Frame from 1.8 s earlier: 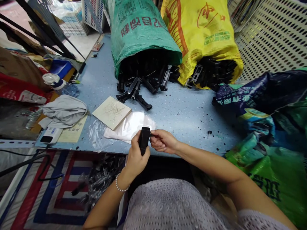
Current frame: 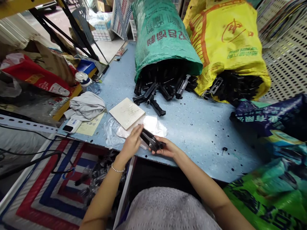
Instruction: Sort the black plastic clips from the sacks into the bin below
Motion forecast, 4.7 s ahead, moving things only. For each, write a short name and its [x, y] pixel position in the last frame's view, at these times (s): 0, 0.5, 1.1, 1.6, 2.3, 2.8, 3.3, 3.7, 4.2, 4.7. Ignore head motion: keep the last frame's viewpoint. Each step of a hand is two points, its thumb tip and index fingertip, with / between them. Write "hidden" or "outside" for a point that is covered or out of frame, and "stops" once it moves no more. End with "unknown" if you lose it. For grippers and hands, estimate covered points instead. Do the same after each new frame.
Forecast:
black plastic clip: [150, 141] [120, 158] hidden hidden hidden hidden hidden hidden hidden hidden
black plastic clip: [157, 107] [157, 107] [159, 123] [165, 141] [166, 130] [219, 152] stops
black plastic clip: hidden hidden hidden [169, 91] [169, 91] [166, 98] [167, 111] [168, 127] [188, 146] [188, 146]
black plastic clip: hidden hidden hidden hidden hidden hidden [181, 95] [181, 95] [177, 95] [174, 121]
small clear plastic bag: [145, 139] [119, 156] hidden hidden hidden hidden hidden hidden hidden hidden
left hand: [140, 138]/[145, 126] [125, 172]/[131, 166] [140, 152]/[141, 151] [166, 141]/[167, 134] [165, 133]/[164, 128] [169, 123]/[169, 119] unknown
right hand: [156, 137]/[151, 140] [147, 160]/[139, 148] [163, 136]/[161, 128] [168, 129]/[170, 129] [171, 131]/[171, 137] [171, 102]/[171, 103] [179, 120]/[177, 126] [174, 135]/[174, 139] [175, 103]/[174, 107] [176, 122]/[175, 122]

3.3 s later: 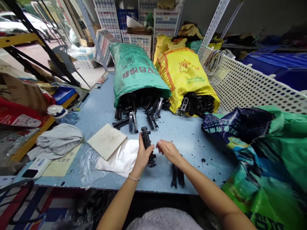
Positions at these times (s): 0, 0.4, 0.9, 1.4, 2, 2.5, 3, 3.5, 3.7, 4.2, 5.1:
black plastic clip: [177, 175] [177, 175] [177, 175] [177, 175] [177, 175] [177, 175] [177, 175] [177, 175] [181, 168] [195, 167] [195, 167]
black plastic clip: [144, 136] [144, 155] [164, 171] [164, 171] [164, 171] [164, 171] [164, 171] [164, 171] [174, 172] [178, 170] [178, 170]
black plastic clip: [152, 119] [152, 119] [150, 121] [142, 153] [145, 155] [168, 168] stops
black plastic clip: hidden hidden [158, 109] [158, 109] [158, 109] [155, 113] [146, 159] [147, 165] [158, 173] [155, 169] [155, 169]
black plastic clip: [133, 121] [133, 121] [133, 121] [133, 121] [133, 121] [133, 121] [133, 121] [133, 121] [133, 121] [132, 122] [137, 162]
right hand: [156, 143]/[156, 148] [152, 160]/[155, 163] [152, 126]/[153, 129] [152, 146]/[152, 145] [149, 167]/[155, 173] [154, 122]/[156, 126] [151, 140]/[152, 145] [160, 171]/[161, 173] [178, 168]/[180, 156] [133, 131]/[135, 130] [144, 166]/[146, 171]

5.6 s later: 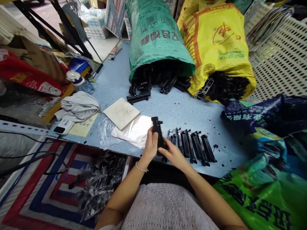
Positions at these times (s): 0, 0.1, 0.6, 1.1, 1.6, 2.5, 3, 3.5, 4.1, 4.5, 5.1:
black plastic clip: [185, 144] [185, 144] [185, 144] [185, 144] [185, 144] [185, 144] [185, 144] [179, 142] [157, 127] [145, 125] [144, 138]
black plastic clip: [173, 140] [173, 140] [173, 140] [173, 140] [170, 145] [149, 129] [139, 135] hidden hidden hidden hidden
black plastic clip: [158, 135] [163, 136] [145, 122] [143, 134] hidden hidden hidden hidden hidden hidden hidden
small clear plastic bag: hidden [142, 129] [139, 137] [141, 131] hidden hidden hidden hidden hidden hidden hidden
left hand: [153, 132]/[154, 127] [152, 132]/[152, 128] [135, 134]/[138, 133] [137, 148]/[145, 135] [106, 171]/[107, 174] [131, 132]/[136, 130] [145, 162]/[151, 148] unknown
right hand: [161, 147]/[159, 138] [164, 143]/[162, 137] [150, 128]/[146, 129] [146, 141]/[143, 144] [172, 151]/[175, 140] [150, 136]/[147, 132] [144, 146]/[143, 143] [184, 147]/[186, 144] [158, 132]/[155, 127] [147, 130]/[144, 129] [147, 139]/[143, 135]

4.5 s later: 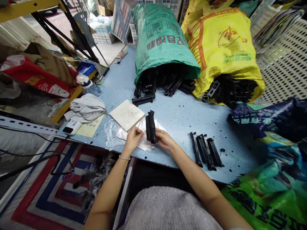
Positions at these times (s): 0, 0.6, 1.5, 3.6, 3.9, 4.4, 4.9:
black plastic clip: [214, 153] [214, 153] [214, 153] [195, 140] [170, 128] [160, 122] [158, 127]
black plastic clip: [200, 149] [200, 149] [189, 145] hidden hidden hidden hidden
black plastic clip: [151, 127] [151, 140] hidden hidden hidden hidden hidden
left hand: [142, 134]/[141, 134] [141, 145]/[147, 134] unknown
right hand: [152, 132]/[149, 131] [152, 141]/[148, 137] [191, 148]/[189, 144] [195, 145]/[191, 142] [169, 133]/[166, 131] [159, 128]/[156, 128] [157, 134]/[155, 135]

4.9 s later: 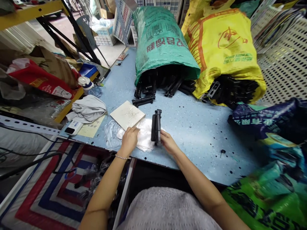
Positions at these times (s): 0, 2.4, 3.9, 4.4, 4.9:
black plastic clip: hidden hidden [180, 143] [189, 148] [207, 155]
black plastic clip: hidden hidden [219, 118] [219, 118] [191, 137]
bunch of black plastic clips: hidden [175, 79] [203, 100] stops
left hand: [136, 133]/[142, 130] [167, 79]/[164, 79] [173, 142]/[174, 140] [183, 146]/[182, 142] [186, 133]/[187, 131]

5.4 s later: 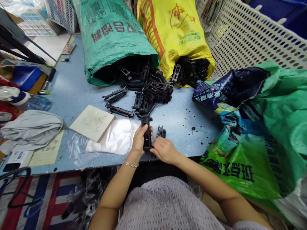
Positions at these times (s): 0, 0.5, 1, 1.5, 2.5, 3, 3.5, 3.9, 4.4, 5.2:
black plastic clip: [147, 134] [165, 146] stops
black plastic clip: [146, 106] [142, 105] [141, 133] [144, 134] [145, 150] stops
black plastic clip: hidden hidden [150, 109] [150, 109] [146, 115] [133, 117] [134, 128] [141, 142] hidden hidden
black plastic clip: hidden hidden hidden hidden hidden hidden [142, 100] [144, 100] [138, 126] [127, 133]
left hand: [146, 124]/[148, 127] [153, 133]/[149, 126] [143, 128]/[145, 123] [148, 137]/[140, 121] [144, 133]/[140, 124] [141, 120]/[125, 105] [138, 124]/[137, 117] [140, 138]/[137, 131] [140, 124]/[141, 117] [125, 123]/[132, 124]
right hand: [150, 149]/[154, 150] [142, 110]/[143, 106] [145, 118]/[150, 123] [150, 117]/[154, 128] [147, 109]/[142, 108] [134, 112]/[132, 110] [140, 123]/[144, 130] [148, 109]/[148, 105] [142, 119]/[144, 121] [136, 138]/[141, 138]

